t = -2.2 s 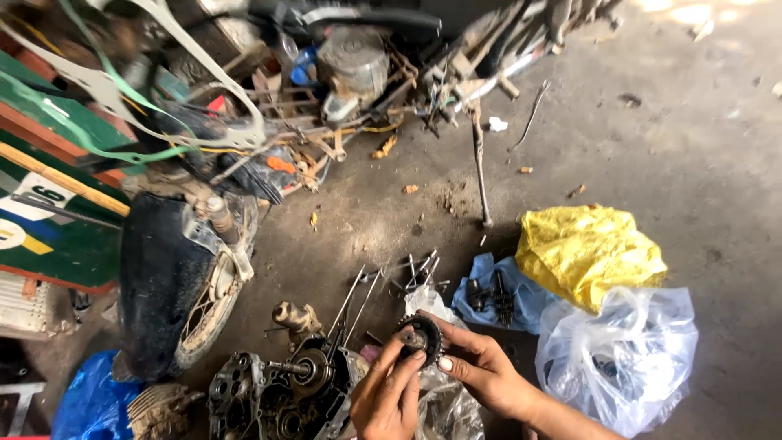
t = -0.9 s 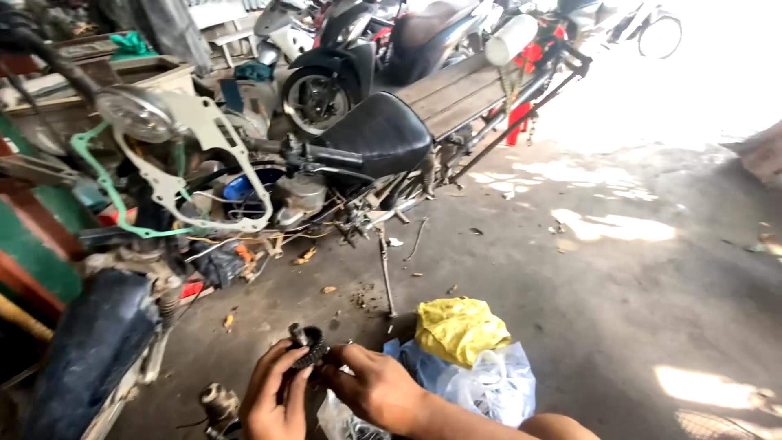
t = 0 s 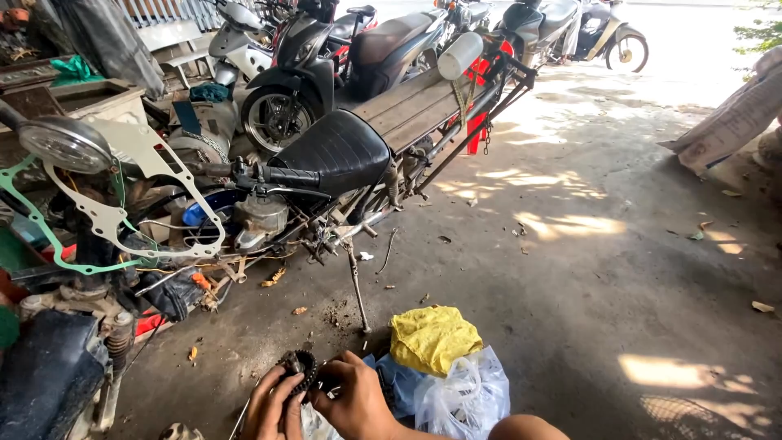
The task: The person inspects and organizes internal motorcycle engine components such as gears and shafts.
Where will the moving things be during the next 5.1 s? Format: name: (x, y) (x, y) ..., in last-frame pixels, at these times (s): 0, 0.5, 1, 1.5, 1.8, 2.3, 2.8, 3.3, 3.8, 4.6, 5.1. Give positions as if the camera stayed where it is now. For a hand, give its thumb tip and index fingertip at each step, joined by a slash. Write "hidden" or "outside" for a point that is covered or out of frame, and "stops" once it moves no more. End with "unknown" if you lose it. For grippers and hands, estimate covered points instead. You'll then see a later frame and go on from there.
transmission shaft with gears: (301, 372) (316, 379) (319, 378) (315, 380) (300, 384) (295, 389) (313, 385) (312, 386) (301, 388) (266, 398) (266, 395)
left hand: (297, 395)/(296, 377) (311, 398)/(314, 380) (315, 403)/(319, 382) (309, 401)/(313, 384) (293, 402)/(286, 386) (291, 408)/(282, 392) (309, 404)/(302, 387) (306, 405)/(298, 392) (293, 403)/(284, 387) (257, 408)/(247, 389) (254, 412)/(254, 398)
right hand: (312, 396)/(317, 378) (329, 392)/(332, 389) (331, 392)/(334, 384) (330, 396)/(337, 377) (332, 386)/(334, 376) (315, 404)/(315, 391) (326, 398)/(330, 386) (328, 388)/(328, 385) (329, 382)/(330, 383) outside (287, 433)/(296, 388)

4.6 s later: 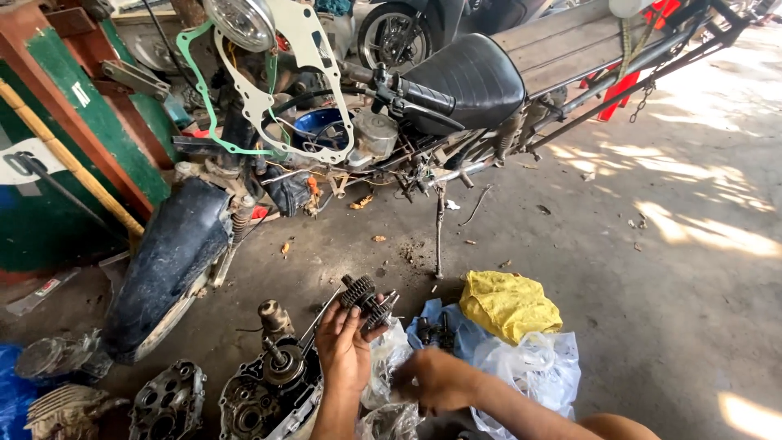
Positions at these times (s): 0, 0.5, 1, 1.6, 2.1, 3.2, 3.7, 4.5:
transmission shaft with gears: (364, 302) (361, 300) (390, 308) (395, 311) (394, 311) (390, 304) (404, 309) (398, 306)
left hand: (356, 308)/(350, 289) (349, 310)/(350, 299) (384, 328)/(374, 315) (393, 331)/(390, 318) (394, 331)/(393, 318) (383, 320)/(372, 300) (390, 321)/(382, 308) (389, 309)/(389, 307)
right hand: (399, 375)/(404, 376) (384, 337)/(397, 301) (399, 338)/(403, 301) (405, 344)/(402, 301) (404, 344)/(402, 302) (415, 323)/(410, 305) (432, 301)/(425, 319) (418, 321)/(416, 336)

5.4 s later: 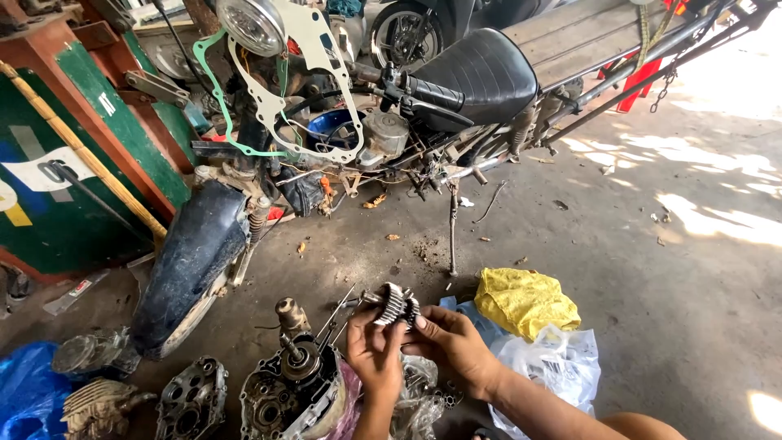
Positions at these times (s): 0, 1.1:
transmission shaft with gears: (396, 307) (440, 304)
left hand: (397, 323)/(375, 311) (435, 328)/(424, 316)
right hand: (418, 319)/(405, 317) (462, 292)/(437, 303)

